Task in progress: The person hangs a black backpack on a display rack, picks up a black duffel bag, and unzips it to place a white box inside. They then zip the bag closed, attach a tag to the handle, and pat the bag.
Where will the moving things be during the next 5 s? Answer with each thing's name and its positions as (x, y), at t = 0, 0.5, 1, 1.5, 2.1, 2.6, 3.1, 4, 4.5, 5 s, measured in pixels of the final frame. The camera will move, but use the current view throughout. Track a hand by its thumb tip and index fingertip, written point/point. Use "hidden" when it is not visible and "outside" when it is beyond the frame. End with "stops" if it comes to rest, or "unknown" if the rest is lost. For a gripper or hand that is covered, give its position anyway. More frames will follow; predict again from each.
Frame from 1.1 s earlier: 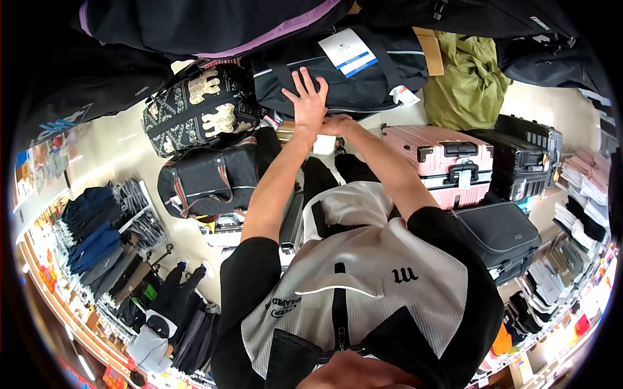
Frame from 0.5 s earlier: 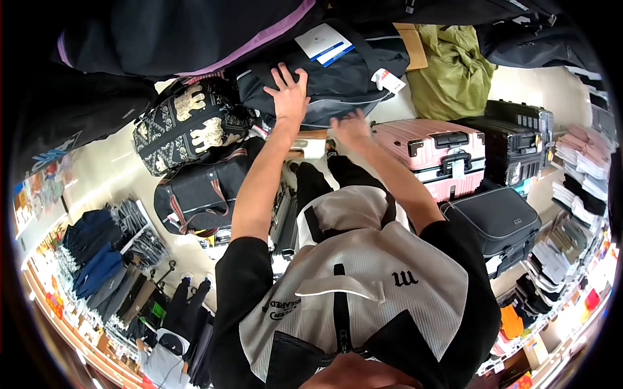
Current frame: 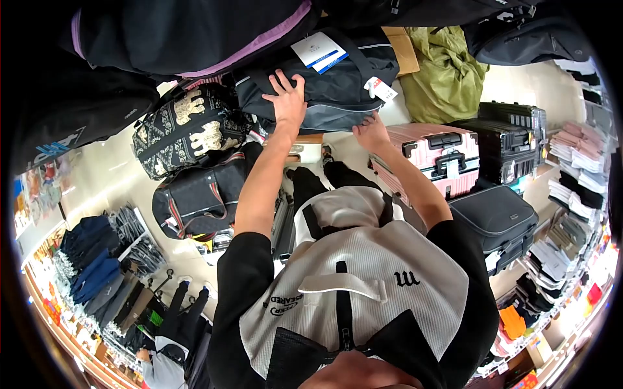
black duffel bag with white stripe: (319, 83) (320, 79) (320, 80) (319, 79) (328, 93) (334, 103) (338, 109) (313, 106) (322, 94) (329, 96)
left hand: (303, 103)/(293, 78) (321, 103)/(295, 79) (320, 105)/(297, 82) (313, 115)/(302, 98) (270, 126)/(263, 119) (290, 140)/(288, 133) (275, 128)/(274, 121) (275, 135)/(270, 127) (324, 139)/(316, 134) (331, 137)/(324, 124)
right hand: (356, 127)/(360, 127) (381, 98)/(386, 96) (341, 129)/(346, 130) (264, 152)/(264, 136) (403, 132)/(400, 123) (391, 131)/(387, 126) (393, 154)/(393, 149) (386, 123)/(379, 124) (387, 78)/(396, 65) (299, 133)/(281, 117)

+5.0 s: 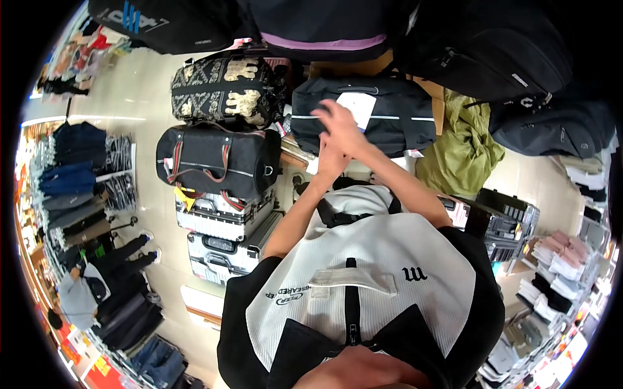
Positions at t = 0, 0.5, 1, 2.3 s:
black duffel bag with white stripe: (363, 117) (358, 120) (366, 125) (378, 126)
left hand: (349, 150)/(348, 137) (292, 153)/(294, 146) (314, 140)/(307, 134) (324, 131)/(304, 114)
right hand: (328, 132)/(321, 112) (314, 144)/(315, 134) (338, 156)/(342, 152) (368, 141)/(367, 130)

